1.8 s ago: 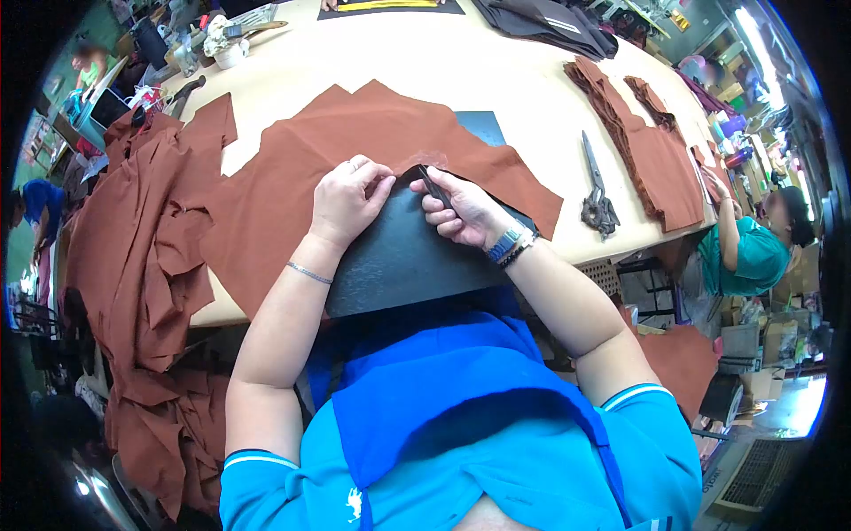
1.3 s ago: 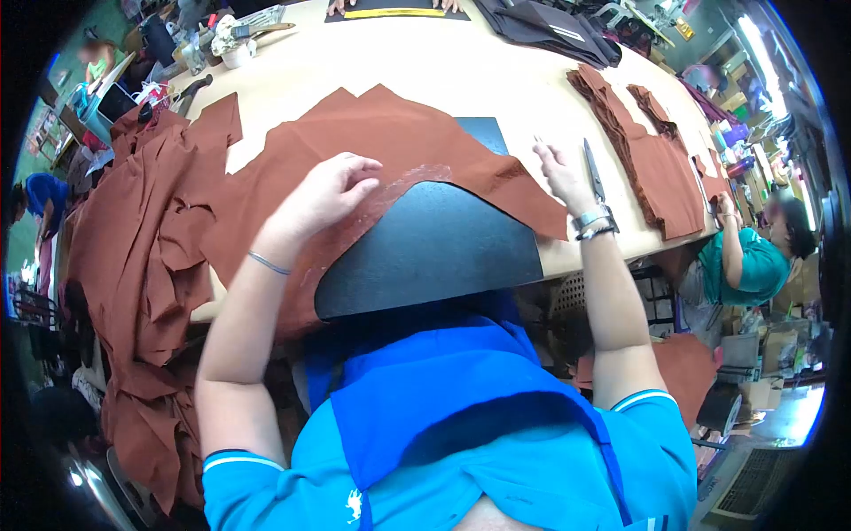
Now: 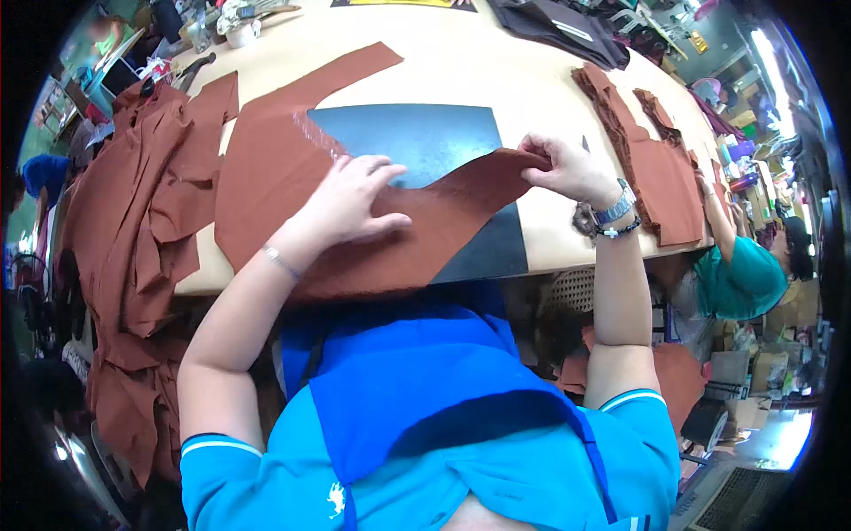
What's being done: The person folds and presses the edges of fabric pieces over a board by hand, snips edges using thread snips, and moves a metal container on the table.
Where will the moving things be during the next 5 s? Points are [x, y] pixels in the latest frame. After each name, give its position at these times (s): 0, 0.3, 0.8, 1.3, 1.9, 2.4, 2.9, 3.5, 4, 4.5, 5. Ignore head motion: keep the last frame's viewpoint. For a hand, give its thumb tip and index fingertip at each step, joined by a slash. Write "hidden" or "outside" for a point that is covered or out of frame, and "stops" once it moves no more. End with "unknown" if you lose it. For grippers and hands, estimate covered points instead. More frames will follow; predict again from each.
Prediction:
rust-brown U-shaped fabric piece: [295, 199] [318, 182] [323, 217] [341, 225] [342, 231] [343, 225] [336, 221] [363, 226] [454, 225] [437, 230] [433, 241]
left hand: [403, 224]/[393, 173] [440, 209]/[426, 182] [419, 186]/[419, 182] [409, 181]/[413, 180] [395, 184]/[410, 183] [374, 164]/[387, 164] [375, 161]/[387, 159] [320, 195]/[316, 157] [420, 310]/[409, 247] [391, 194]/[397, 182] [388, 198]/[393, 188]
right hand: [530, 174]/[524, 162] [517, 145]/[509, 120] [454, 185]/[450, 178] [459, 191]/[454, 187] [452, 208]/[438, 187] [440, 206]/[427, 183] [426, 193]/[409, 175] [485, 200]/[478, 194] [463, 166]/[461, 148] [442, 170]/[435, 153] [419, 206]/[428, 152]

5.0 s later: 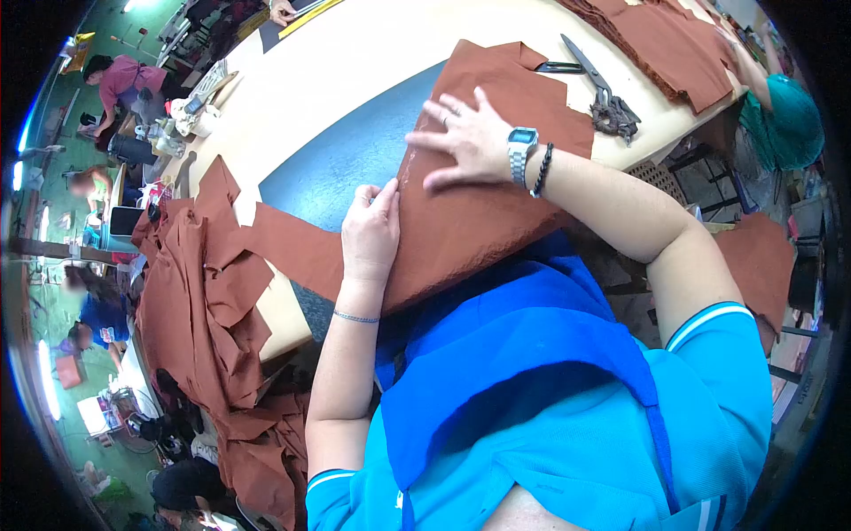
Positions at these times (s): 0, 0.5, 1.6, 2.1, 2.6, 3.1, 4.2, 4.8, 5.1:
rust-brown U-shaped fabric piece: [459, 215] [458, 233] [443, 199] [447, 191] [451, 213] [399, 270] [273, 481] stops
rust-brown U-shaped fabric piece: hidden hidden hidden hidden hidden [197, 325] [197, 325] [187, 314] [180, 307]
left hand: [395, 196]/[396, 184] [380, 226]/[380, 213] [349, 252]/[356, 244] [330, 256]/[337, 249] [359, 327]/[352, 311] [390, 342]/[382, 313] [247, 431]/[244, 422] [184, 319]/[176, 321] [195, 248]/[195, 247]
right hand: [427, 189]/[412, 133] [414, 227]/[396, 181] [400, 274]/[377, 227] [392, 278]/[363, 235] [430, 253]/[398, 205] [397, 299]/[364, 252] [408, 171]/[398, 157] [405, 171]/[399, 157] [402, 177]/[398, 158]

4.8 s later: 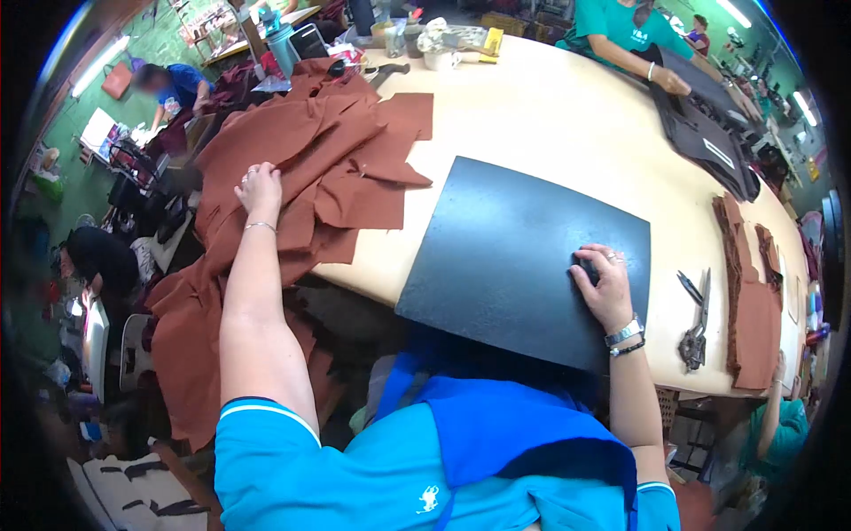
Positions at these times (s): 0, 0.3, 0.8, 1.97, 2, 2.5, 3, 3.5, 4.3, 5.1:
rust-brown U-shaped fabric piece: [279, 166] [300, 159] [540, 211] [591, 249] [587, 246] [587, 247] [586, 250] [590, 264] [589, 196] [603, 197]
black thread snips: [690, 287] [690, 287] [690, 287] [690, 287] [690, 287] [690, 287] [690, 287] [690, 287] [685, 284] [632, 280]
left hand: [278, 167]/[267, 160] [378, 140]/[374, 139] [577, 294]/[589, 249] [496, 235]/[482, 192] [496, 235]/[482, 192] [496, 236]/[481, 192] [491, 253]/[474, 211] [547, 280]/[561, 240] [495, 235]/[459, 204] [549, 252]/[549, 254]
right hand: [576, 269]/[581, 257] [572, 272]/[580, 257] [600, 260]/[602, 248] [767, 295]/[769, 279] [770, 305]/[773, 289] [782, 342]/[786, 326] [789, 348]/[794, 330] [796, 347]/[802, 328] [687, 292]/[690, 279] [543, 302]/[541, 301]

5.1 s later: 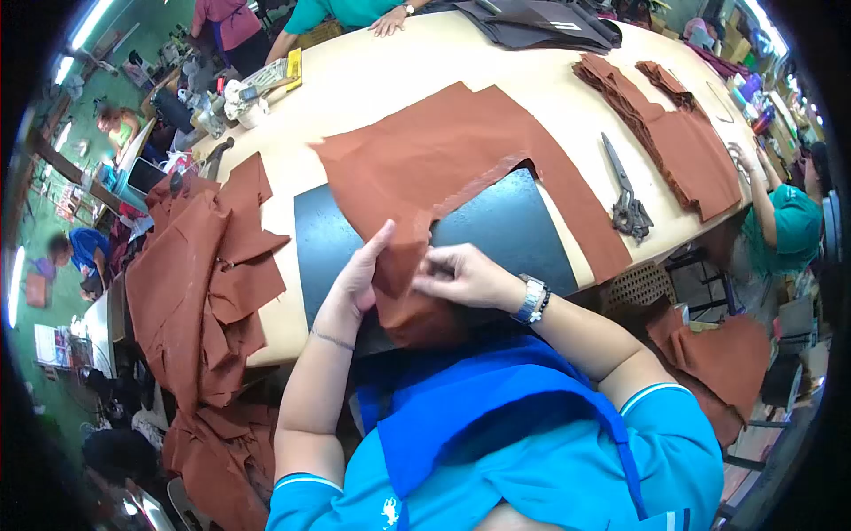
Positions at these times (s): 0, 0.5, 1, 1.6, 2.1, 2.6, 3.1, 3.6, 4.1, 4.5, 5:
rust-brown U-shaped fabric piece: [432, 146] [425, 147] [430, 143] [434, 145] [435, 144] [444, 146] [373, 180] [380, 169] stops
black thread snips: [510, 201] [445, 236] [441, 228] [443, 230] [439, 229] [454, 235] [515, 209] [500, 191] stops
left hand: [400, 235]/[411, 232] [370, 218]/[370, 207] [368, 218]/[371, 207] [371, 220]/[373, 209] [370, 220]/[370, 205] [364, 235]/[357, 217] [443, 212]/[440, 194] [435, 192]/[430, 192] stops
right hand: [418, 284]/[421, 282] [435, 215]/[420, 241] [438, 208]/[420, 231] [437, 210]/[425, 234] [433, 211]/[422, 233] [451, 217]/[441, 238] [523, 191]/[499, 203] [506, 174]/[485, 187] stops

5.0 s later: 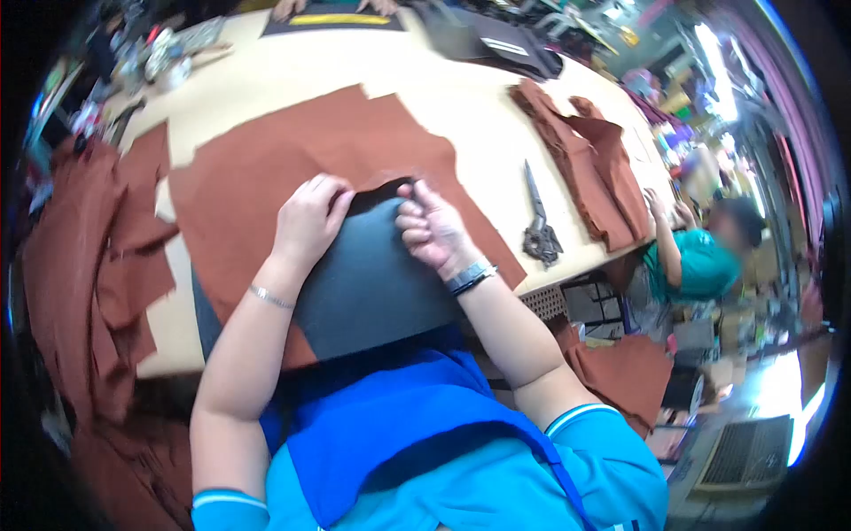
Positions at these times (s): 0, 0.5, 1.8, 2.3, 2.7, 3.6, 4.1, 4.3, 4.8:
rust-brown U-shaped fabric piece: [293, 157] [318, 149] [253, 251] [290, 254] [299, 278] [297, 280] [288, 276] stops
black thread snips: [418, 199] [439, 211] [516, 188] stops
left hand: [348, 193]/[344, 191] [327, 227]/[314, 189] [342, 302]/[336, 231] [400, 267]/[388, 235] [363, 235]/[372, 235] [335, 226]/[353, 226] [320, 211]/[336, 210] [322, 209]/[337, 209] [300, 187]/[308, 178]
right hand: [422, 182]/[405, 191] [452, 182]/[430, 192] [465, 258]/[478, 236] [418, 240]/[410, 225] [420, 241]/[414, 239] [393, 260]/[384, 237] [385, 258]/[372, 234] [377, 247]/[356, 222] [413, 279]/[415, 265]

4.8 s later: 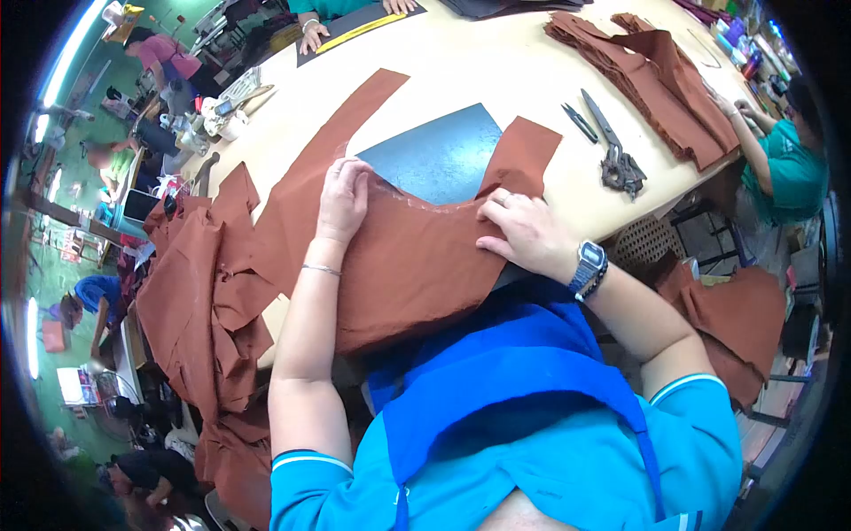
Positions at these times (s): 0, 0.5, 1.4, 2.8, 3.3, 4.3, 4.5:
rust-brown U-shaped fabric piece: [366, 252] [447, 229] [466, 242] [464, 223] [462, 228] [456, 224] [445, 237]
left hand: [367, 178]/[371, 169] [419, 260]/[406, 204] [411, 214]/[412, 204] [372, 252]/[375, 246] [353, 258]/[360, 256] [339, 261]/[343, 257] [322, 270]/[313, 264]
right hand: [485, 234]/[484, 220] [512, 128]/[505, 105] [458, 186]/[442, 170] [409, 269]/[396, 227] [401, 279]/[386, 241] [382, 301]/[366, 251] [417, 279]/[398, 234]

